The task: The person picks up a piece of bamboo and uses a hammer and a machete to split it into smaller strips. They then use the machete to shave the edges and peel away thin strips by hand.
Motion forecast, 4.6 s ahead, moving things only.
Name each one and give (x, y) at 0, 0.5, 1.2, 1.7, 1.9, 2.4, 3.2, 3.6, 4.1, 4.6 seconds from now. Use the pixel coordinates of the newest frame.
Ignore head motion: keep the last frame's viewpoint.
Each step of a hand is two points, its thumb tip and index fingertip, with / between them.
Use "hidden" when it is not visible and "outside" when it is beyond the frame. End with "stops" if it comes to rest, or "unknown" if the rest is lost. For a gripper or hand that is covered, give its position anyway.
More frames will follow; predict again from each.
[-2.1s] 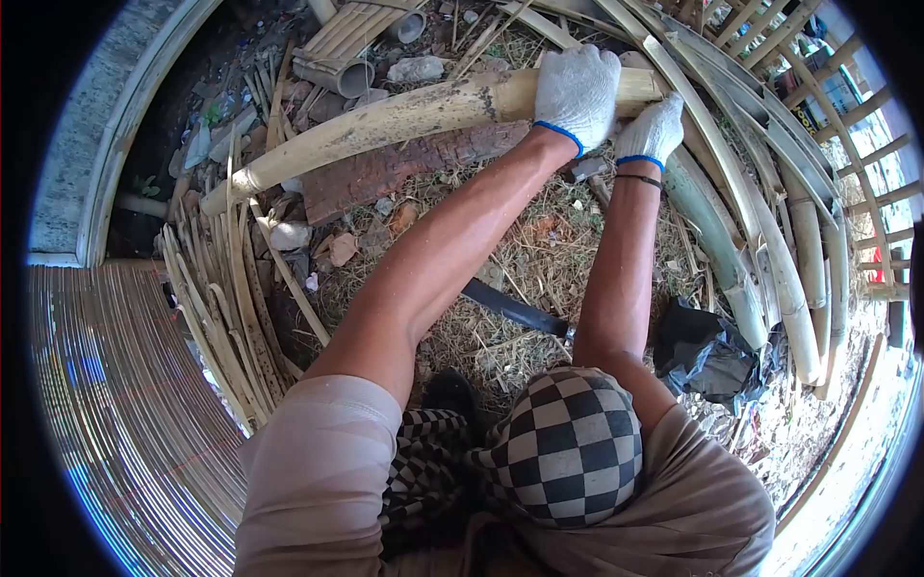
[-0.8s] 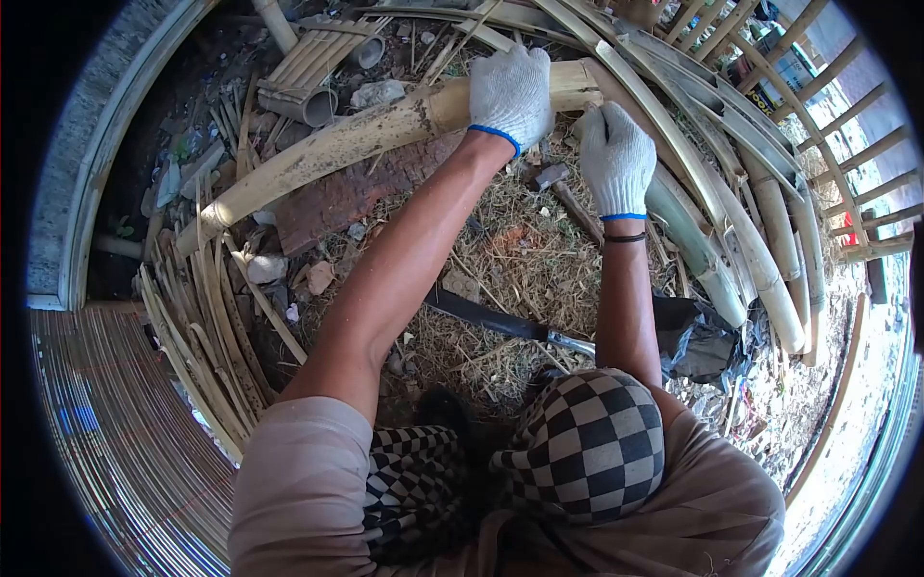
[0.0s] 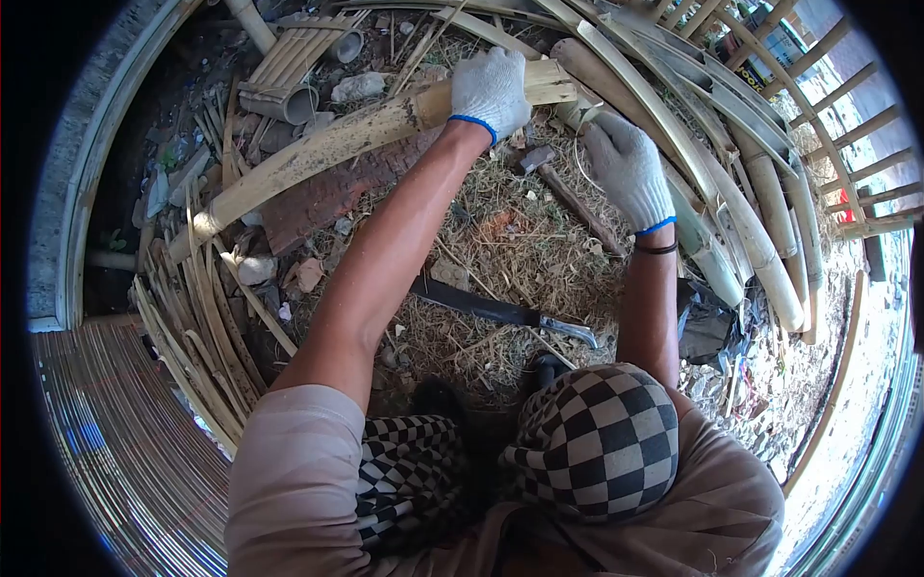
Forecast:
long split bamboo piece: (368, 127) (355, 136) (227, 45) (212, 86) (224, 67) (107, 100) (102, 101) (113, 92) (111, 141) (140, 45)
machete with dark blade: (498, 312) (498, 312) (498, 312) (469, 310) (473, 311) (482, 312) (486, 316) outside hidden hidden
left hand: (516, 94)/(510, 69) (511, 93)/(517, 78) outside outside outside unknown
right hand: (590, 130)/(592, 135) (705, 319)/(711, 324) (524, 286)/(536, 242) (499, 332)/(510, 288) (503, 331)/(513, 301) (523, 332)/(532, 310) (547, 337)/(563, 320) (593, 49)/(592, 44) unknown

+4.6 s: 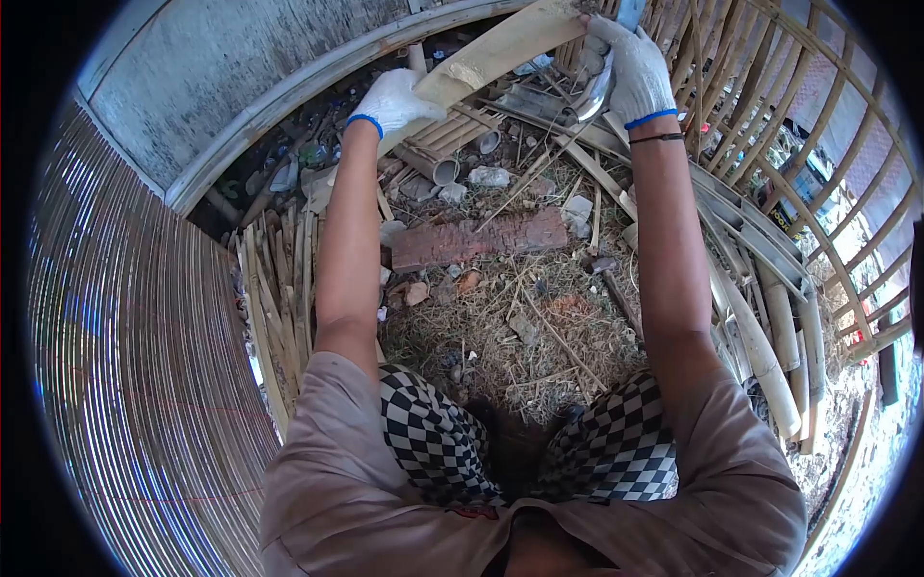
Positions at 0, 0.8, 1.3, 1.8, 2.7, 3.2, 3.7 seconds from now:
long split bamboo piece: (440, 89) (461, 26) (482, 26) (487, 29) (489, 35) (475, 27) (463, 40)
machete with dark blade: (628, 17) outside outside outside outside (743, 8) outside
left hand: (435, 118)/(429, 93) (467, 58)/(450, 39) (478, 68)/(468, 49) (479, 66)/(464, 52) (477, 79)/(468, 64) (485, 32)/(474, 19) (469, 52)/(464, 48)
right hand: (588, 19)/(589, 20) outside outside outside outside unknown

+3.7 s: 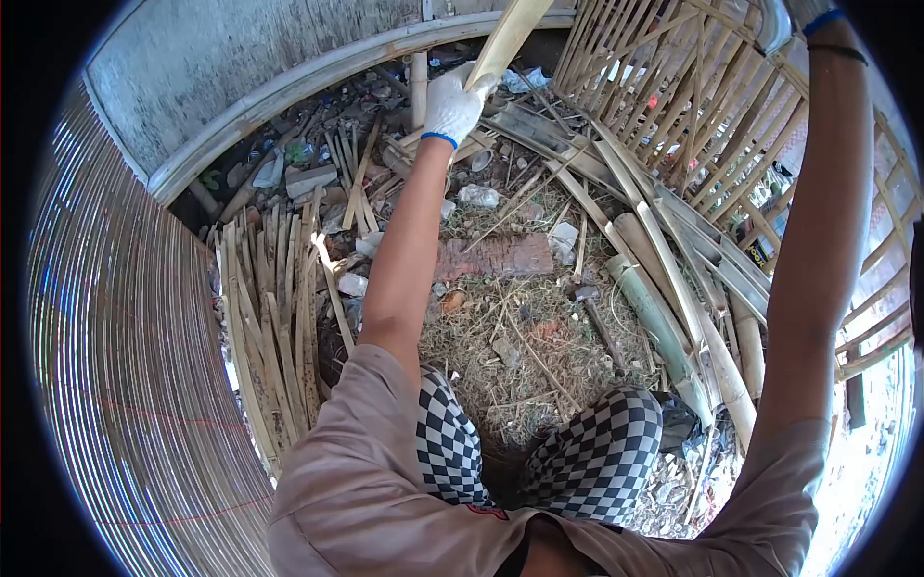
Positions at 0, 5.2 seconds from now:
long split bamboo piece: (491, 65) (412, 2)
left hand: (496, 79)/(488, 73) (445, 76)/(441, 75)

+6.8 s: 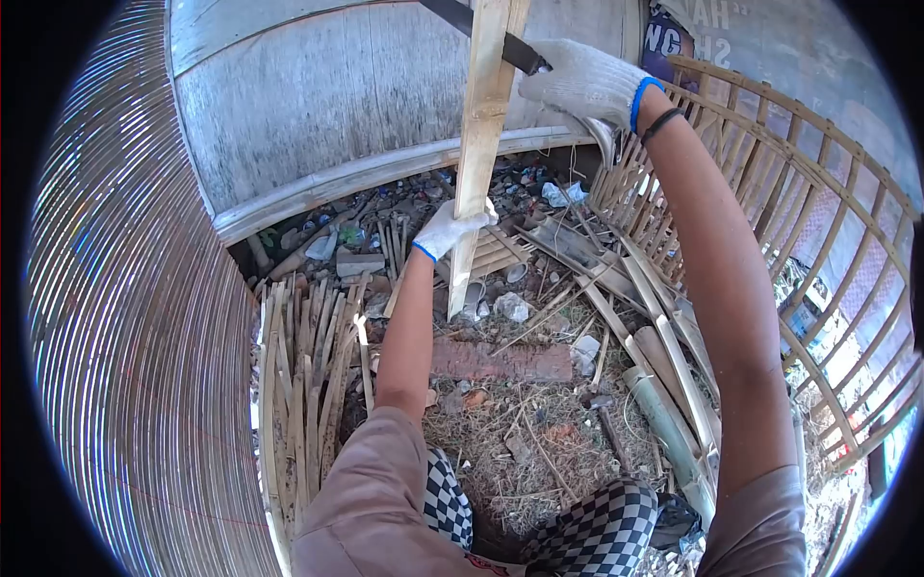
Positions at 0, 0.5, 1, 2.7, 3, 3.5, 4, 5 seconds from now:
long split bamboo piece: (479, 144) (490, 158) (501, 163) (508, 206) (484, 184) (470, 186) (486, 196) (486, 219)
machete with dark blade: (514, 52) (534, 60) (643, 74) (658, 135) (494, 47) (473, 81) (506, 87) (503, 130)
left hand: (488, 218)/(492, 208) (495, 191)/(497, 202) (497, 216)/(481, 181) (531, 274)/(513, 253) (508, 272)/(509, 274) (496, 261)/(502, 247) (505, 234)/(508, 242) (505, 258)/(507, 262)
right hand: (532, 83)/(529, 69) (533, 87)/(537, 77) (580, 35)/(597, 49) (579, 76)/(590, 69) (522, 66)/(530, 57) (491, 114)/(495, 101) (522, 112)/(528, 99) (517, 158)/(510, 122)

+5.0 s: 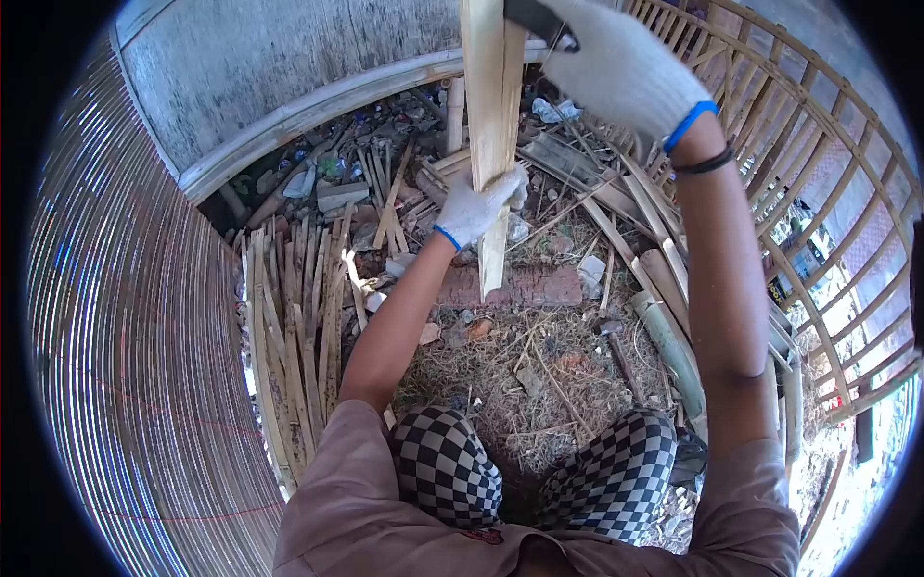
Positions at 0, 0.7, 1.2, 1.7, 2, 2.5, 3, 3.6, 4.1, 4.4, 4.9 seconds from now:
long split bamboo piece: (494, 130) (508, 144) (510, 103) (537, 156) (512, 164) (518, 149) (500, 170) (487, 157) (483, 166) (473, 167) (484, 150)
machete with dark blade: (531, 17) (538, 122) (685, 154) (558, 153) (542, 161) (610, 130) (519, 157) (508, 148) (495, 164) (490, 178) (521, 128)
left hand: (519, 174)/(521, 178) (515, 212)/(514, 209) (542, 117)/(531, 116) (505, 257)/(475, 220) (531, 233)/(525, 222) (534, 192)/(519, 190) (507, 249)/(483, 215) (503, 215)/(496, 206) (471, 278)/(430, 250) (494, 236)/(485, 227) (505, 196)/(496, 197)
right hand: (552, 50)/(538, 10) (550, 159)/(554, 136) (601, 66)/(611, 38) (570, 191)/(577, 173) (563, 200)/(566, 181) (586, 142)/(597, 124) (529, 194)/(536, 183) (520, 182)/(528, 165) (507, 190)/(513, 175) (501, 215)/(508, 201) (525, 163)/(535, 141)

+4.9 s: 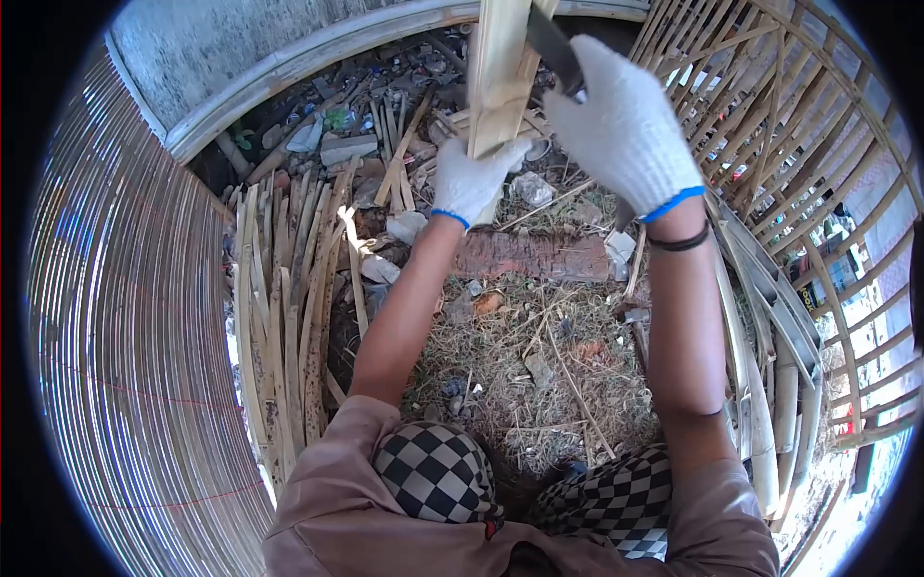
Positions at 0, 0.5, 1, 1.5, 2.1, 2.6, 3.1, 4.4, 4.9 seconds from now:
long split bamboo piece: (501, 87) (488, 102) (466, 121) (503, 78) (474, 110) (483, 122) (479, 99) (478, 126) (504, 141)
machete with dark blade: (550, 46) (506, 136) (502, 155) (559, 57) (503, 160) (514, 151) (508, 155) (486, 177) (513, 151)
left hand: (525, 145)/(514, 147) (497, 232)/(472, 201) (512, 206)/(498, 190) (535, 130)/(509, 124) (510, 200)/(500, 187) (516, 208)/(506, 192) (463, 129)/(403, 91) outside outside
right hand: (555, 93)/(571, 67) (522, 179)/(528, 164) (525, 196)/(523, 173) (551, 93)/(570, 70) (523, 202)/(525, 181) (532, 189)/(534, 167) (526, 194)/(529, 172) (459, 200)/(461, 207) (522, 176)/(531, 176)

